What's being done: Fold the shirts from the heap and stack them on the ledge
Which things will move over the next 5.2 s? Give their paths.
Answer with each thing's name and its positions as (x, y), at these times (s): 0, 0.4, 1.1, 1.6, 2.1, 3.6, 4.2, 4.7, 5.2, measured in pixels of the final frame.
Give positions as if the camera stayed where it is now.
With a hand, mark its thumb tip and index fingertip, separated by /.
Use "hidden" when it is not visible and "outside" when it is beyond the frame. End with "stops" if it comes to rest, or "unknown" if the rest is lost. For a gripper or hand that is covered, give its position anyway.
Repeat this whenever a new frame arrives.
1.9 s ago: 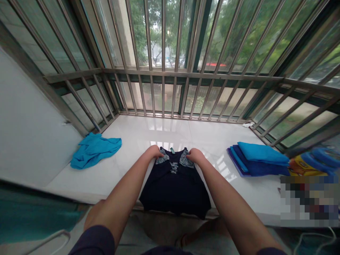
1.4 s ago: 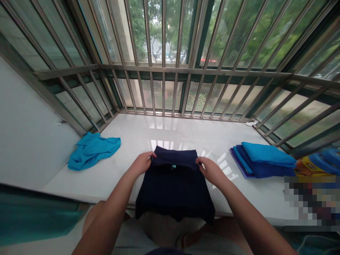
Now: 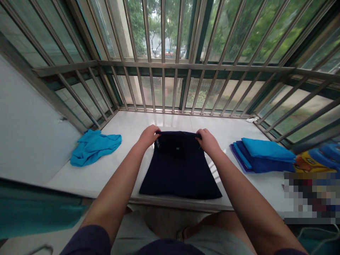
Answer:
navy shirt: (180, 166) (179, 170) (183, 174) (181, 178) (181, 179) (175, 179) (175, 178) (179, 178) (187, 172)
left hand: (159, 135)/(160, 134) (153, 177)/(156, 174) (153, 200)/(157, 183) (141, 200)/(154, 193) (149, 190)/(154, 188) (194, 161)/(192, 163) (206, 183)/(209, 179) (183, 171)/(187, 165) (185, 169)/(186, 169)
right hand: (197, 138)/(196, 135) (204, 179)/(203, 172) (214, 180)/(218, 179) (219, 183)/(221, 185) (214, 181)/(215, 180) (213, 186)/(206, 180) (223, 211)/(208, 191) (216, 194)/(210, 182) (203, 159)/(201, 150)

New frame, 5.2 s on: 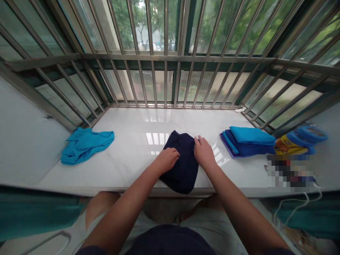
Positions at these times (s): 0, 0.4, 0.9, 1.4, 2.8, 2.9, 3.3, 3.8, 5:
navy shirt: (180, 161) (178, 153) (178, 151) (179, 152) (179, 150) (180, 150) (180, 149) (180, 149) (177, 152)
left hand: (178, 159)/(179, 159) (173, 175)/(177, 166) (169, 172)/(175, 170) (183, 174)/(182, 165) (171, 171)/(174, 168) (169, 168)/(173, 167) (167, 164)/(170, 160) (164, 175)/(167, 170) (148, 162)/(155, 159)
right hand: (195, 148)/(193, 140) (185, 171)/(178, 161) (191, 187)/(188, 173) (199, 186)/(192, 180) (198, 168)/(199, 171) (198, 168)/(199, 170) (180, 175)/(176, 169) (174, 169)/(175, 169) (183, 187)/(182, 178)

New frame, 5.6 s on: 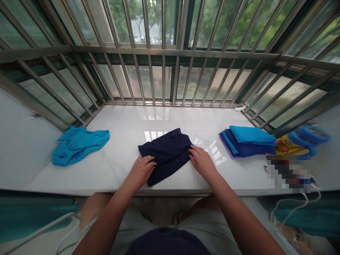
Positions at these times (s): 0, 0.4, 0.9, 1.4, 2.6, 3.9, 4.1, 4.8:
navy shirt: (166, 154) (168, 151) (167, 150) (168, 150) (172, 166) (185, 161) (170, 160) (176, 161)
left hand: (152, 166)/(155, 164) (150, 178)/(148, 174) (151, 176)/(145, 171) (158, 184)/(158, 175) (139, 193)/(148, 189) (163, 166)/(163, 167) (164, 165)/(165, 166) (171, 153)/(170, 149)
right hand: (190, 156)/(187, 152) (156, 170)/(155, 160) (151, 165)/(153, 160) (151, 160)/(153, 161) (202, 187)/(191, 178) (206, 154)/(211, 155) (174, 156)/(173, 154) (164, 176)/(158, 167)

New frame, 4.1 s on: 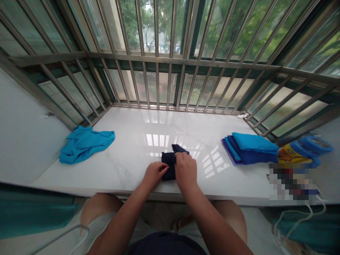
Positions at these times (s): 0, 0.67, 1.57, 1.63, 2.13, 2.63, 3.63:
navy shirt: (173, 163) (179, 164) (173, 169) (173, 175) (219, 147) (232, 145) (258, 141)
turquoise T-shirt with green logo: (85, 144) (85, 144) (85, 144) (85, 144) (85, 144) (85, 144) (103, 141)
left hand: (166, 168)/(167, 169) (174, 157)/(173, 152) (161, 147)/(161, 146) (161, 148)/(160, 148) (164, 152)/(163, 156) (165, 153)/(164, 157) (126, 148)/(128, 144)
right hand: (178, 160)/(176, 158) (166, 179)/(160, 170) (158, 197)/(160, 178) (161, 197)/(161, 185) (236, 141)/(234, 141) unknown

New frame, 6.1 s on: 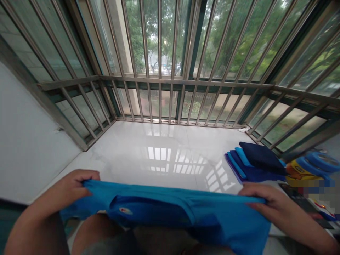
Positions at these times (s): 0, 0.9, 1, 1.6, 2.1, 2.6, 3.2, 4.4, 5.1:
turquoise T-shirt with green logo: (173, 209) (175, 181) (174, 182) (163, 182) (162, 182) (161, 182) (161, 183) (167, 179) (161, 182)
left hand: (96, 185)/(93, 191) (159, 166)/(156, 156) (150, 166)/(147, 156) (123, 158)/(113, 160) (126, 158)/(121, 161) (145, 160)/(143, 152) (129, 167)/(130, 166) (128, 169)/(133, 166) (132, 169)/(132, 168)
right hand: (241, 199)/(236, 198) (191, 168)/(194, 160) (197, 165)/(201, 158) (189, 169)/(192, 159) (180, 175)/(183, 165) (180, 175)/(183, 165) (180, 175)/(184, 165) (154, 179)/(155, 182) (152, 145)/(157, 146)

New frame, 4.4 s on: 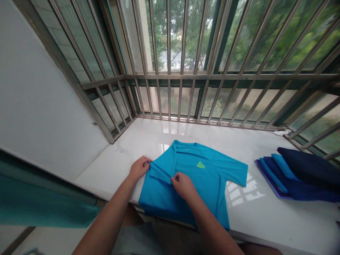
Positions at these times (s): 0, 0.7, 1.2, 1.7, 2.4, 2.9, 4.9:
right hand: (173, 178)/(174, 181) (172, 144)/(176, 144) (173, 140)/(176, 140) (196, 140)/(199, 142) (216, 206)/(222, 211) (240, 225)/(245, 238) (223, 180)/(224, 174)

